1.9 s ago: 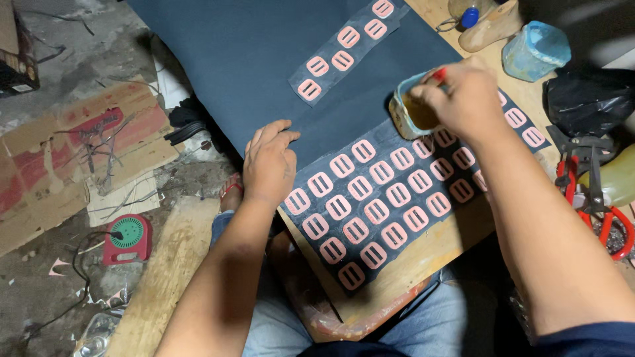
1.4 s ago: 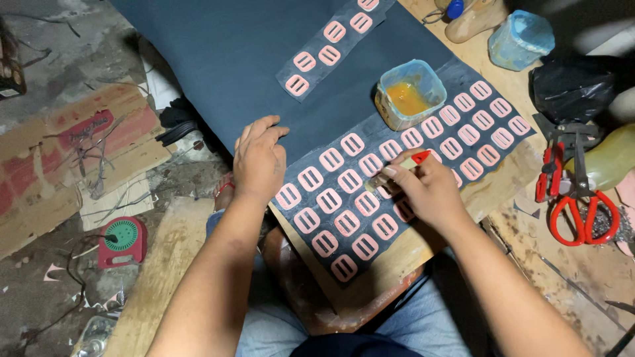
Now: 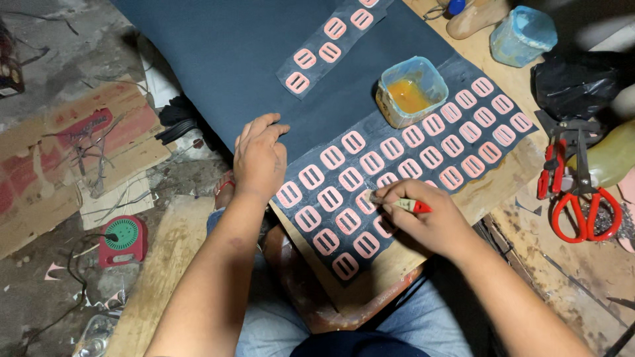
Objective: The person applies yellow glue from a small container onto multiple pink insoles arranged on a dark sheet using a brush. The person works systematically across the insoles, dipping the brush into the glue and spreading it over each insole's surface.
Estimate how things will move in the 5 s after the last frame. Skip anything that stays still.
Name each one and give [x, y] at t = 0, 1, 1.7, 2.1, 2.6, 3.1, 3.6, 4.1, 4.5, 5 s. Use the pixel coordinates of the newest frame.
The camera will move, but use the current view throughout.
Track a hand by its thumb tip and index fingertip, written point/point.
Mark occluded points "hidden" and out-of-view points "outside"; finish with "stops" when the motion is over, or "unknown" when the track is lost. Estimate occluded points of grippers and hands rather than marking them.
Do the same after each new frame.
small glue brush with red-tipped handle: [401, 203] [420, 199] [391, 211] [371, 214] [377, 213] [353, 242] [399, 224] [380, 232] [374, 236] [351, 228]
right hand: [393, 209]/[393, 202] [405, 207]/[403, 199] [384, 212]/[381, 205] [362, 222]/[364, 211] [362, 216]/[363, 209] [343, 247]/[344, 235] [378, 228]/[382, 224] [368, 236]/[369, 227] [361, 237]/[360, 227] [333, 233]/[337, 227]

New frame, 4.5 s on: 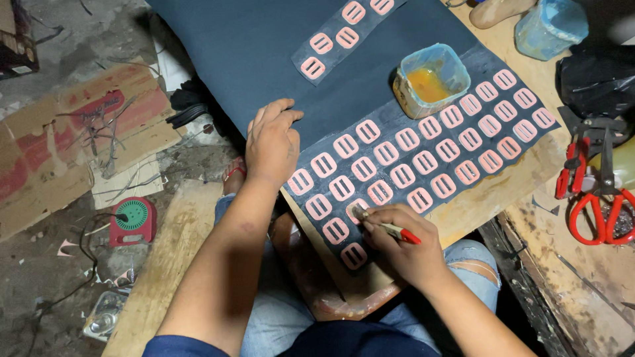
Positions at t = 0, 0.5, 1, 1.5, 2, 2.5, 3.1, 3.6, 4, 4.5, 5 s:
small glue brush with red-tipped handle: [387, 227] [364, 218] [458, 53] [437, 156] [419, 136] [445, 150] [440, 181] [433, 179] [441, 196] [450, 174] [420, 178]
left hand: [287, 130]/[299, 116] [285, 130]/[297, 116] [289, 126]/[299, 110] [294, 123]/[301, 111] stops
right hand: [374, 227]/[373, 217] [345, 222]/[350, 216] [447, 57]/[460, 53] [427, 155]/[428, 156] [401, 142]/[415, 140] [430, 152]/[440, 146] [426, 183]/[429, 177] [424, 183]/[424, 179] [431, 195]/[433, 187] [438, 176]/[443, 171] [410, 186]/[409, 181]

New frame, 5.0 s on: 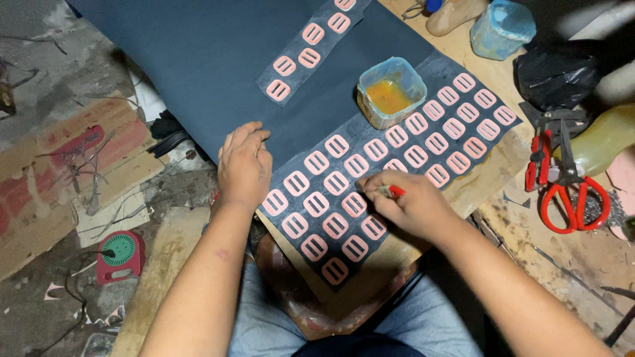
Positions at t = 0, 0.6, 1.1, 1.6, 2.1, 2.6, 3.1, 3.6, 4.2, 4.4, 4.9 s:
small glue brush with red-tipped handle: [383, 189] [401, 195] [412, 179] [402, 188] [418, 177] [405, 157] [394, 148] [390, 192] [375, 173] [368, 175] [393, 199]
right hand: [374, 198]/[373, 193] [389, 201]/[387, 194] [398, 185]/[397, 176] [390, 190]/[390, 184] [402, 181]/[403, 175] [386, 163]/[392, 163] [376, 161]/[392, 155] [371, 193]/[385, 201] [366, 189]/[378, 186] [353, 187]/[363, 181] [382, 205]/[379, 196]

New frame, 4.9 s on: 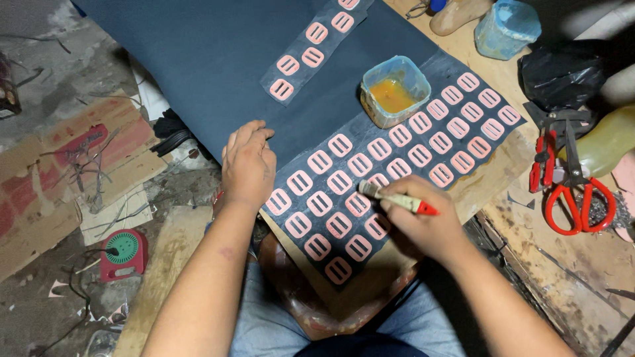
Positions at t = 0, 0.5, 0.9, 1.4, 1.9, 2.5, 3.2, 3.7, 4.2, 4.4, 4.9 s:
small glue brush with red-tipped handle: [398, 199] [385, 212] [391, 226] [440, 145] [439, 53] [418, 147] [407, 152] [433, 150] [440, 172] [444, 171] [447, 90]
right hand: [386, 205]/[383, 196] [375, 215]/[371, 208] [377, 227]/[374, 218] [431, 146]/[426, 132] [422, 72]/[430, 64] [415, 146]/[423, 146] [399, 156]/[412, 152] [422, 156]/[424, 153] [430, 168]/[438, 171] [429, 169]/[439, 175] [436, 94]/[443, 89]

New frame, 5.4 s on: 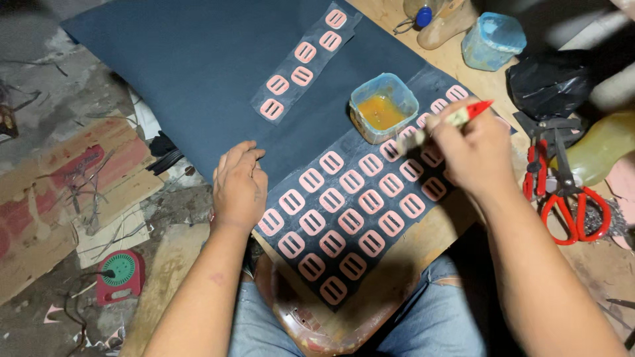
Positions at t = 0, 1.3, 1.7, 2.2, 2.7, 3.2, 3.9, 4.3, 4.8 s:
small glue brush with red-tipped handle: [444, 124] [421, 193] [431, 191] [399, 181] [433, 166] [401, 179] [414, 92] [456, 126] [436, 140]
right hand: [430, 126]/[437, 126] [418, 203]/[413, 204] [420, 197]/[417, 195] [391, 188]/[389, 185] [417, 173]/[421, 174] [392, 184]/[397, 186] [402, 103]/[410, 92] [444, 119]/[442, 133] [424, 145]/[431, 142]

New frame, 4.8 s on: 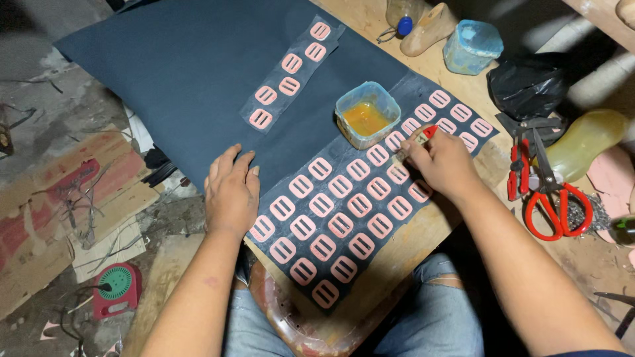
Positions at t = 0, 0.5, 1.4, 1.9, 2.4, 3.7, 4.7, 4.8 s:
small glue brush with red-tipped handle: [416, 143] [409, 151] [418, 173] [404, 164] [430, 163] [424, 179] [400, 159] [403, 172]
right hand: [405, 148]/[412, 145] [398, 159]/[407, 155] [410, 183]/[405, 177] [395, 174]/[395, 168] [423, 164]/[424, 162] [416, 183]/[417, 179] [393, 166]/[393, 163] [395, 181]/[394, 177]

